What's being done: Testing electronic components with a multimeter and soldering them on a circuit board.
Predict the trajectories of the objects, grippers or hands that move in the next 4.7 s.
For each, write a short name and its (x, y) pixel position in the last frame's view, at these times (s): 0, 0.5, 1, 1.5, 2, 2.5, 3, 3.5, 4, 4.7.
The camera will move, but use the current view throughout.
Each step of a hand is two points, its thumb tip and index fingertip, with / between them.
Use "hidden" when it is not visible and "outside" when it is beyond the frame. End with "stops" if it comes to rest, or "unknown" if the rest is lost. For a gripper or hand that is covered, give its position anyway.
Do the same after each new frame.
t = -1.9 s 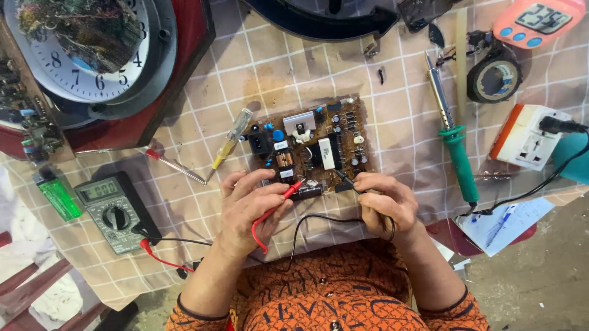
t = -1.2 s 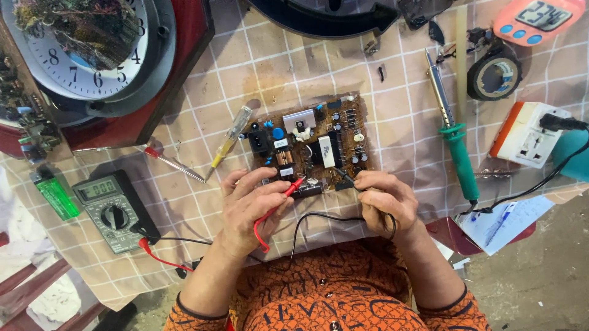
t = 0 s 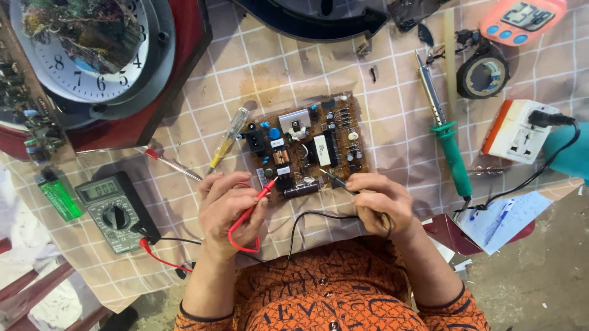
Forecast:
red multimeter probe: (260, 196) (269, 192) (270, 192) (272, 193) (272, 193) (250, 198) (254, 194) stops
black multimeter probe: (341, 183) (335, 183) (330, 185) (330, 182) (330, 184) (338, 182) (368, 168) (355, 171) (351, 170) (350, 170)
left hand: (266, 199)/(256, 205) (276, 194)/(268, 201) (277, 194)/(269, 200) (278, 197)/(273, 205) (278, 196)/(271, 205) (258, 198)/(249, 208) (261, 194)/(253, 205) (260, 193)/(253, 203) (260, 192)/(252, 203) (258, 192)/(249, 199)
right hand: (358, 197)/(353, 204) (346, 203)/(341, 208) (337, 209)/(328, 208) (341, 211)/(331, 207) (342, 210)/(331, 207) (353, 203)/(345, 205) (390, 198)/(383, 193) (368, 191)/(360, 191) (368, 192)/(359, 191) (363, 191)/(354, 193)

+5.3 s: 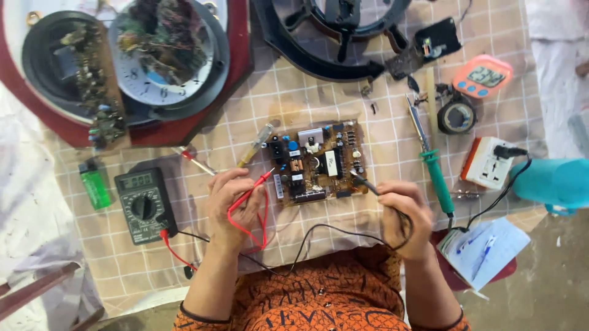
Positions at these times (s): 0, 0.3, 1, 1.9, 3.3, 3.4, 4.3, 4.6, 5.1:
red multimeter probe: (254, 186) (254, 186) (269, 177) (269, 173) (273, 173) (269, 172) (249, 175) (253, 172) (258, 169)
black multimeter probe: (368, 185) (386, 158) (378, 155) (373, 152) (375, 155) (373, 155) (376, 150) stops
left hand: (261, 185)/(254, 188) (262, 182)/(254, 184) (274, 176)/(272, 182) (275, 174)/(270, 181) (279, 173)/(274, 180) (277, 170)/(271, 177) (259, 167)/(254, 172) (263, 168)/(259, 171) (265, 166)/(258, 173)
right hand: (384, 202)/(378, 200) (406, 164)/(396, 166) (392, 163)/(386, 162) (388, 165)/(378, 163) (383, 165)/(378, 166) (383, 167)/(380, 167) (392, 158)/(389, 161) (391, 158)/(387, 161) (388, 156)/(382, 157)

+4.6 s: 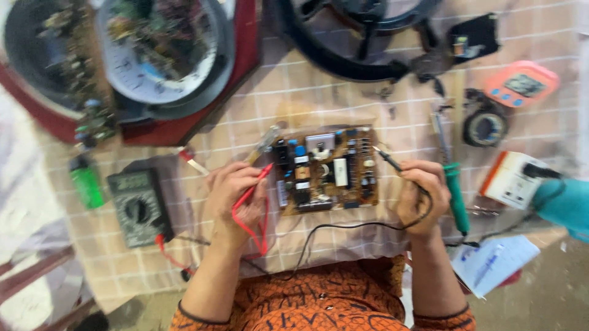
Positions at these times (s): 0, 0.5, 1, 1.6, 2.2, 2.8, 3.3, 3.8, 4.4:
red multimeter probe: (255, 183) (260, 180) (261, 180) (254, 178) (264, 181) (301, 174) (309, 164) (309, 163) (296, 167)
black multimeter probe: (393, 163) (390, 162) (387, 161) (392, 161) (384, 168) (381, 173) (383, 169) (379, 170) (378, 167)
left hand: (266, 179)/(261, 182) (268, 177)/(260, 184) (269, 178)/(263, 185) (262, 177)/(255, 182) (274, 180)/(266, 185) (312, 171)/(306, 174) (318, 167)/(311, 171) (317, 166)/(310, 171) (304, 166)/(297, 174)
right hand: (408, 176)/(403, 178) (405, 174)/(398, 173) (403, 176)/(396, 177) (408, 175)/(400, 176) (402, 184)/(396, 181) (400, 188)/(392, 185) (400, 185)/(393, 183) (396, 184)/(388, 183) (394, 180)/(387, 177)

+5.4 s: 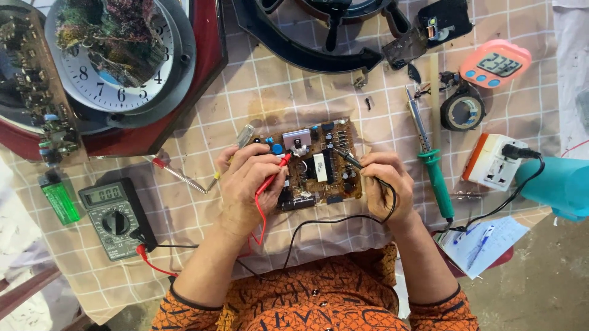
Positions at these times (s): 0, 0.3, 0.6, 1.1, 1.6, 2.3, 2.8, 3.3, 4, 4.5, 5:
red multimeter probe: (277, 169) (277, 168) (279, 168) (279, 170) (270, 205) (34, 319) (100, 244) hidden hidden hidden hidden
black multimeter probe: (353, 163) (351, 162) (351, 163) (353, 166) (345, 210) outside hidden hidden hidden hidden hidden
left hand: (287, 164)/(281, 173) (287, 162)/(281, 172) (288, 163)/(281, 173) (288, 167)/(282, 176) (271, 223)/(273, 230) (28, 327)/(19, 324) (66, 274)/(56, 237) (113, 216)/(106, 224) (87, 217)/(89, 222) (121, 221)/(104, 218) (119, 225)/(110, 217)
right hand: (369, 174)/(362, 173) (367, 176)/(360, 174) (365, 178)/(358, 177) (368, 180)/(361, 177) (366, 223)/(364, 225) (161, 301)/(140, 296) (253, 254)/(236, 252) (152, 266)/(147, 257) (165, 276)/(149, 271) (186, 258)/(174, 259) (182, 272)/(156, 266)

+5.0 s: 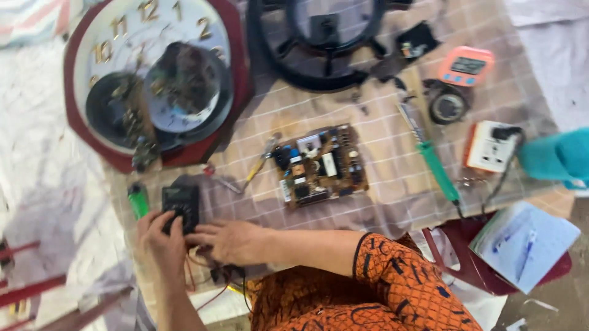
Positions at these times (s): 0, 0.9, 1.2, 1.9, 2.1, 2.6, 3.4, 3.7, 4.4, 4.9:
green-handled soldering iron: (424, 149) (419, 176) (382, 193) (428, 146) (424, 142) (434, 129) (419, 131) stops
left hand: (178, 219)/(172, 213) (386, 210)/(373, 176) (360, 178)/(369, 181) (305, 203)/(277, 170) (304, 207)/(272, 177) (306, 209)/(276, 181) (304, 205)/(277, 179) stops
right hand: (222, 260)/(203, 255) (442, 204)/(433, 180) (408, 288)/(400, 276) (434, 145)/(422, 138) (426, 137)/(422, 134) (431, 119)/(431, 119) (421, 121)/(419, 125) (422, 126)/(421, 126) (402, 123)/(412, 123) (409, 121)/(420, 124)

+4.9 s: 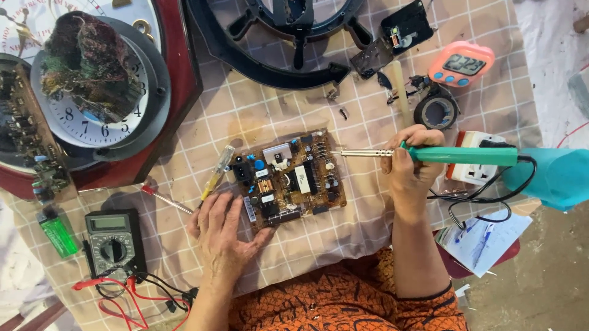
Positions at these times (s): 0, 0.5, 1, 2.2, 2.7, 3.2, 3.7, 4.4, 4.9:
left hand: (272, 228)/(238, 198) (270, 226)/(240, 199) (272, 227)/(240, 199) (271, 226)/(239, 198) (271, 227)/(240, 198) (271, 226)/(239, 198) (271, 226)/(238, 198) (273, 248)/(233, 213) outside/(273, 303)
right hand: (400, 144)/(412, 146) (398, 143)/(411, 145) (400, 142)/(412, 143) (404, 142)/(412, 146) (403, 141)/(412, 145) (402, 142)/(412, 145) (400, 166)/(411, 135) (395, 168)/(395, 147) (397, 162)/(399, 140)

